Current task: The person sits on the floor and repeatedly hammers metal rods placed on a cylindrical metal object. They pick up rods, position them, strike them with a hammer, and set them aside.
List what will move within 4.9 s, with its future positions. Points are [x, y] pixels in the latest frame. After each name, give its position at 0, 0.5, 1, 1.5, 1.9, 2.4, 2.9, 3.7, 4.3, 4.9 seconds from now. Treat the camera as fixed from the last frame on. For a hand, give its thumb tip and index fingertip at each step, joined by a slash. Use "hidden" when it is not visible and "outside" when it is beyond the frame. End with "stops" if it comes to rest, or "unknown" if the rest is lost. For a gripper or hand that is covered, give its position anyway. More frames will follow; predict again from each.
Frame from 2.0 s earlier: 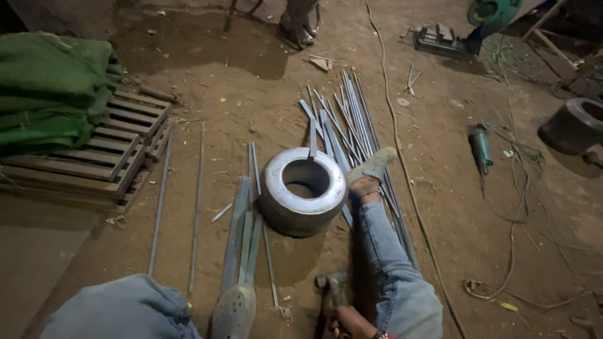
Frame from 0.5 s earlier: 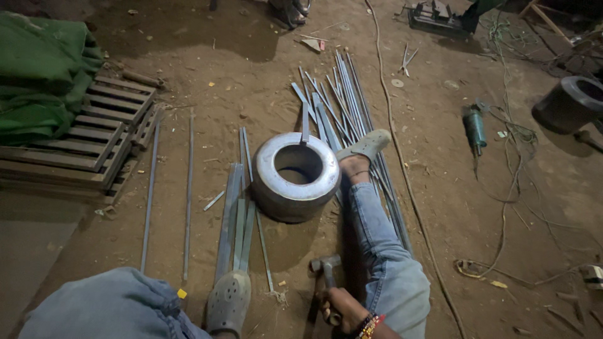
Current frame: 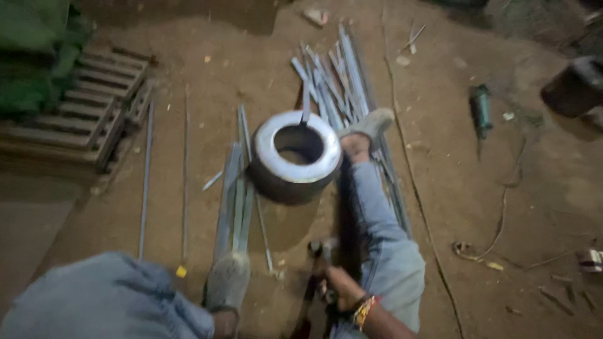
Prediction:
hammer with metal pipe handle: [325, 264] [342, 261] [341, 255] [342, 256] [341, 260] [343, 260] [342, 258] [341, 258] [339, 260] [342, 256]
flat grey metal strip: [231, 193] [231, 193] [244, 183] [245, 189] [239, 180] [250, 145] [309, 166] [310, 179] [316, 181] [320, 181]
right hand: [320, 270]/[323, 279] [336, 271]/[339, 273] [335, 261]/[338, 266] [338, 261]/[339, 265] [336, 262]/[336, 268] [338, 263]/[333, 266] [334, 262]/[335, 269] [332, 259]/[334, 269] [333, 259]/[334, 269] [338, 256]/[338, 260]

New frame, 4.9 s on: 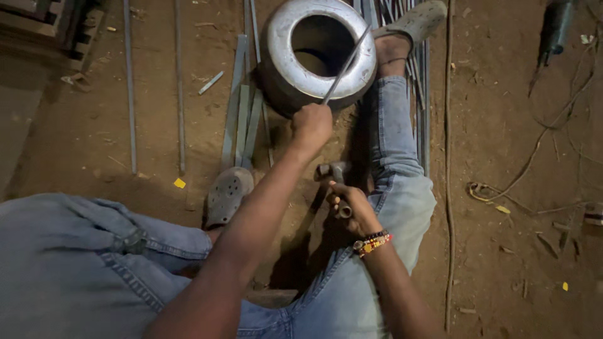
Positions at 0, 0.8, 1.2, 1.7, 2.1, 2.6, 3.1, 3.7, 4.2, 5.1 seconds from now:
hammer with metal pipe handle: [339, 185] [489, 46] [416, 104] [448, 60] [435, 99] [392, 66] [345, 182] stops
flat grey metal strip: [330, 96] [333, 102] [332, 102] [330, 105] [331, 100] [327, 97] [316, 86] [333, 84] [352, 58] [358, 63]
left hand: [321, 119]/[320, 120] [320, 128]/[319, 127] [320, 125]/[319, 125] [320, 124]/[319, 125] [320, 121]/[318, 121] [318, 119]/[317, 118] [320, 112]/[307, 101] [335, 99]/[340, 110] [341, 50]/[368, 60] [343, 50]/[356, 61]
right hand: [334, 184]/[334, 189] [395, 68]/[411, 58] [379, 141]/[384, 151] [387, 90]/[400, 85] [399, 139]/[398, 153] [377, 95]/[401, 88] [346, 197]/[349, 208] [351, 193]/[354, 202] stops

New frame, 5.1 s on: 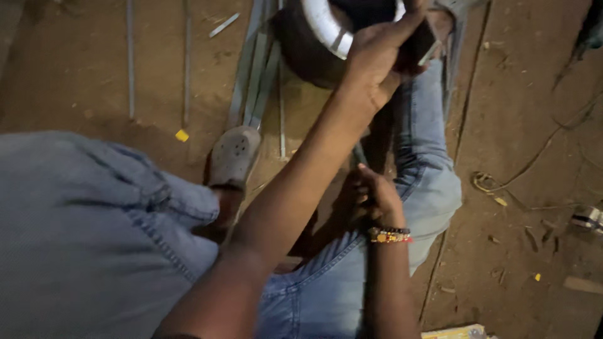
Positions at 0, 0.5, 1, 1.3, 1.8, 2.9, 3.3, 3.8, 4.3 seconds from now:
hammer with metal pipe handle: [360, 158] [469, 106] [386, 39] [376, 137] [352, 179] [383, 57] [360, 144] [348, 191] [348, 178]
flat grey metal strip: [424, 33] [357, 57] [351, 53] [346, 41] [401, 43] [352, 61] [376, 62] [425, 62] [416, 59]
left hand: [414, 13]/[419, 31] [357, 72]/[345, 96] [354, 62]/[351, 84] [341, 55]/[336, 70] [394, 27]/[404, 44] [355, 69]/[347, 82] [375, 42]/[381, 58] [408, 21]/[426, 39] [399, 25]/[411, 37]
right hand: [360, 167]/[361, 177] [439, 172]/[431, 175] [364, 82]/[369, 84] [357, 171]/[362, 182] [351, 175]/[343, 181] [374, 69]/[382, 61] [339, 165]/[336, 176] [341, 163]/[341, 168] [342, 159]/[342, 167]

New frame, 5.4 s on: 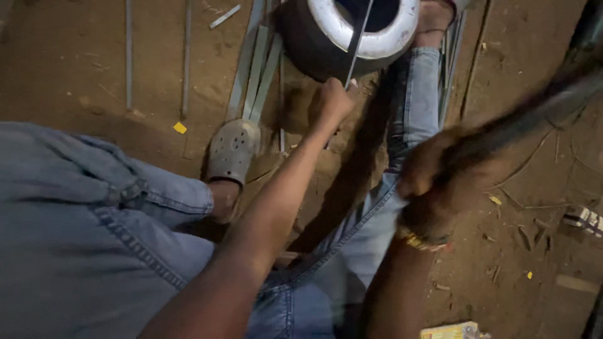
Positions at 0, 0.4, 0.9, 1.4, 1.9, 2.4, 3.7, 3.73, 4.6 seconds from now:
hammer with metal pipe handle: [528, 113] [405, 11] [342, 143] [330, 175] [321, 199] [336, 165] [329, 181] [328, 181] [334, 174]
flat grey metal strip: [356, 52] [345, 37] [338, 34] [421, 41] [427, 40] [351, 54] [395, 48] [400, 49] [287, 24]
left hand: [352, 85]/[340, 94] [341, 70]/[332, 72] [331, 72]/[324, 66] [404, 27]/[427, 35] [406, 25]/[420, 26] [355, 47]/[356, 50] [381, 22]/[399, 36] [386, 19]/[403, 32] [299, 47]/[289, 38]
right hand: [466, 141]/[443, 130] [377, 27]/[386, 20] [321, 176]/[323, 192] [322, 172]/[324, 175] [319, 174]/[325, 179] [326, 167]/[329, 176] [324, 172]/[328, 180] [325, 172]/[329, 180] [327, 169]/[333, 180]

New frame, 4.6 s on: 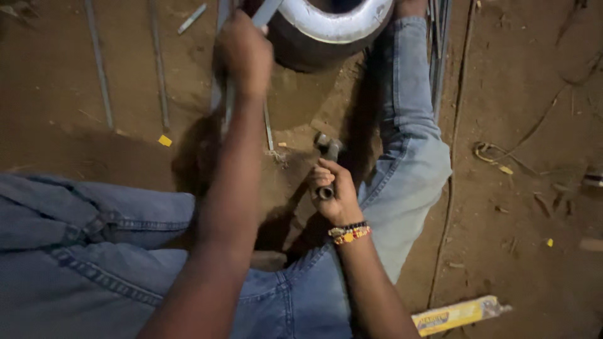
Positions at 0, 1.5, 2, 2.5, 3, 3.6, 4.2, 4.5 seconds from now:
hammer with metal pipe handle: [329, 165] [327, 164] [326, 162] [326, 165] [475, 67] [434, 20] [335, 152] [334, 150]
flat grey metal strip: [264, 14] [381, 5] [372, 6] [381, 8] [314, 31] [330, 19] [367, 18] [390, 14]
left hand: [279, 38]/[268, 28] outside outside outside/[380, 2] [312, 65]/[311, 66] [326, 57]/[326, 62] [383, 20]/[400, 30] outside
right hand: [322, 161]/[328, 171] [323, 157]/[323, 165] [323, 157]/[322, 164] [322, 158]/[319, 164] [409, 138]/[390, 134] [382, 72]/[381, 81] [323, 154]/[330, 160] [324, 150]/[332, 160]

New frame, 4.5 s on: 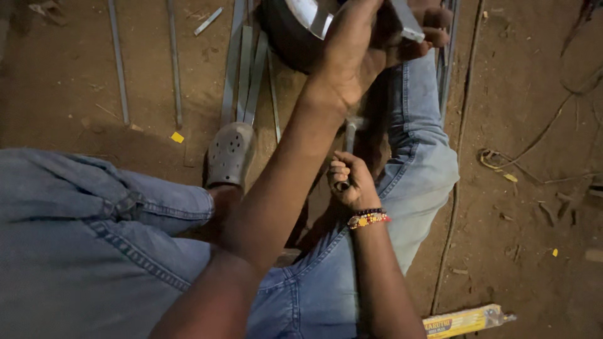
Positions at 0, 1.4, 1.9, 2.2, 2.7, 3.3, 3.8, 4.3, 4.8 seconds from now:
hammer with metal pipe handle: [348, 151] [348, 147] [406, 8] [390, 17] [345, 165] [348, 162] [345, 162] [349, 181] [349, 178]
flat grey metal strip: [403, 15] [341, 46] [338, 39] [336, 34] [351, 24] [397, 11] [406, 11] hidden hidden
left hand: outside [353, 54]/[351, 68] [339, 62]/[337, 87] [339, 55]/[339, 81] [354, 35]/[360, 48] outside outside [399, 6]/[402, 17] [392, 9]/[395, 21]
right hand: [338, 151]/[345, 161] [337, 151]/[338, 157] [379, 28]/[372, 37] [367, 52]/[367, 65] [343, 157]/[352, 168] [345, 156]/[356, 170] [344, 156]/[351, 168] [342, 155]/[345, 162] [343, 155]/[346, 162]

